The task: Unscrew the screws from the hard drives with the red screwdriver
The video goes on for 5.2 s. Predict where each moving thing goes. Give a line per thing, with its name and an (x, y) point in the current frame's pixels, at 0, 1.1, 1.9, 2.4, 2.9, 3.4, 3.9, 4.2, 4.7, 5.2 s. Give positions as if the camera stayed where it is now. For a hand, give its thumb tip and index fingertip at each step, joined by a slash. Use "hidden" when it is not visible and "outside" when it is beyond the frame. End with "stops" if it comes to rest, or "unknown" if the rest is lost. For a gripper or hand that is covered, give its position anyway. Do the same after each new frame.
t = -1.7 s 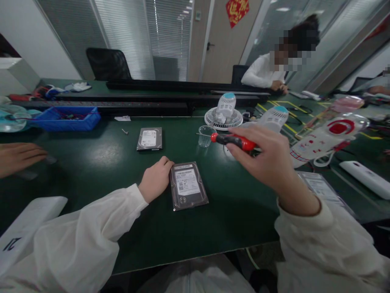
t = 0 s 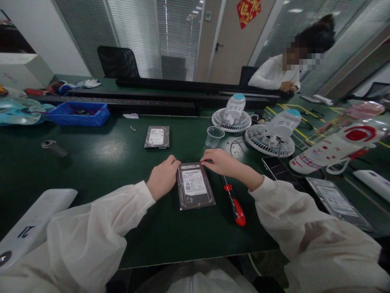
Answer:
red and black screwdriver: (233, 200) (233, 200) (245, 183) (277, 156) (247, 149) (238, 151) (236, 151) (231, 147) (230, 150) (225, 149)
tiny metal screw: (200, 163) (230, 151) hidden hidden hidden hidden hidden hidden hidden hidden
left hand: (178, 168)/(180, 167) (178, 168)/(180, 167) (176, 167)/(181, 167) (173, 166)/(178, 168) stops
right hand: (202, 162)/(200, 164) (232, 151)/(230, 153) (248, 187)/(251, 181) (278, 156)/(306, 135) (245, 147)/(253, 122) (237, 152)/(241, 125) (234, 152)/(238, 126) (227, 148)/(231, 123) (224, 136)/(230, 133) (225, 138)/(223, 127)

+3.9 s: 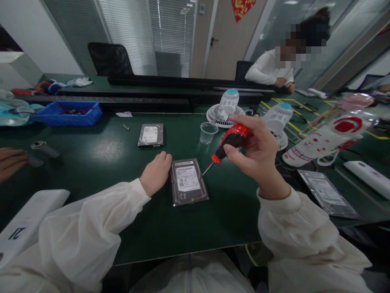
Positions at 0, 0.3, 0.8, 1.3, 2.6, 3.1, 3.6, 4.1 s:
red and black screwdriver: (226, 146) (221, 142) (221, 145) (216, 144) stops
right hand: (223, 146)/(226, 120) (216, 143)/(219, 117) (212, 131)/(219, 128) (213, 132)/(212, 122) (220, 137)/(209, 126) (210, 139)/(206, 122) (208, 138)/(216, 126) (215, 137)/(212, 127)

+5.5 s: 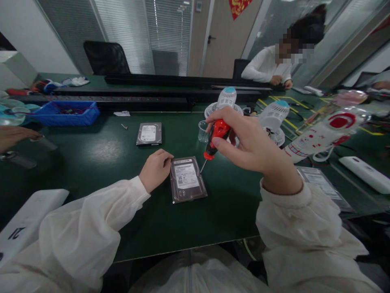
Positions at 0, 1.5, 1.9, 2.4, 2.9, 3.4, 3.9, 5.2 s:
right hand: (213, 140)/(207, 127) (204, 146)/(205, 135) (214, 144)/(210, 139) (204, 146)/(207, 131) (218, 149)/(210, 133) (217, 144)/(210, 133) (218, 143)/(208, 130) (209, 139)/(209, 130)

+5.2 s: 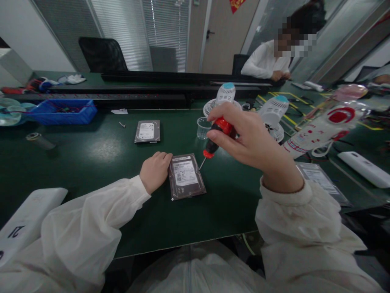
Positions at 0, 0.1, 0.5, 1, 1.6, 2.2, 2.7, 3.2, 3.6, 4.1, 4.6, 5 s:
red and black screwdriver: (213, 142) (213, 143) (215, 142) (214, 142) (215, 140) (216, 142) (211, 142) (217, 142) (216, 141) (216, 143) (215, 143) (251, 128)
right hand: (206, 135)/(206, 126) (206, 136)/(206, 128) (218, 136)/(207, 127) (205, 139)/(205, 126) (217, 136)/(204, 118) (205, 137)/(207, 127) (209, 138)/(202, 125) (212, 135)/(211, 123) (210, 134)/(209, 120) (217, 132)/(206, 116) (213, 140)/(205, 123) (254, 120)/(260, 106)

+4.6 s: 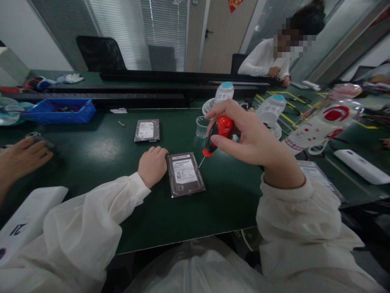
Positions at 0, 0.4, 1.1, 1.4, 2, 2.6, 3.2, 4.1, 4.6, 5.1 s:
red and black screwdriver: (214, 140) (249, 125) (221, 182) (220, 183) (220, 184) (220, 184) (220, 184) (220, 184) (231, 177) (292, 170)
tiny metal screw: (199, 167) (198, 168) (198, 168) (198, 168) (198, 169) (197, 168) (222, 142) hidden hidden hidden
left hand: (164, 155)/(167, 155) (164, 155)/(167, 155) (164, 155)/(167, 154) (164, 155)/(168, 153) (163, 155)/(168, 153) (163, 156)/(168, 153) (164, 155)/(167, 153) (161, 156)/(168, 153) (158, 154)/(166, 149) (197, 194)/(191, 181)
right hand: (212, 138)/(204, 121) (251, 118)/(258, 104) (220, 189)/(219, 187) (217, 190)/(216, 186) (199, 170)/(198, 169) (197, 169)/(199, 173) (219, 143)/(220, 142) (219, 203)/(226, 182) (234, 185)/(238, 178) (314, 162)/(313, 151)

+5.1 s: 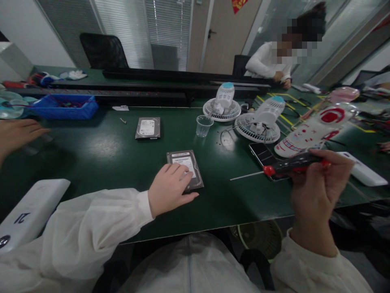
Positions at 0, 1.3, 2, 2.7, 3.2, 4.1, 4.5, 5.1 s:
red and black screwdriver: (285, 167) (232, 149) (224, 149) (216, 149) (217, 151) (211, 152) (203, 161) (227, 152)
left hand: (196, 190)/(190, 177) (195, 202)/(202, 189) (193, 202)/(201, 189) (193, 201)/(200, 188) (193, 201)/(200, 189) (193, 202)/(200, 190) (194, 203)/(201, 191) (193, 203)/(201, 194)
right hand: (307, 161)/(307, 149) (224, 151)/(240, 136) (218, 155)/(230, 140) (229, 142)/(214, 125) (214, 143)/(212, 130) (212, 149)/(210, 134) (201, 155)/(197, 140) (229, 139)/(233, 138)

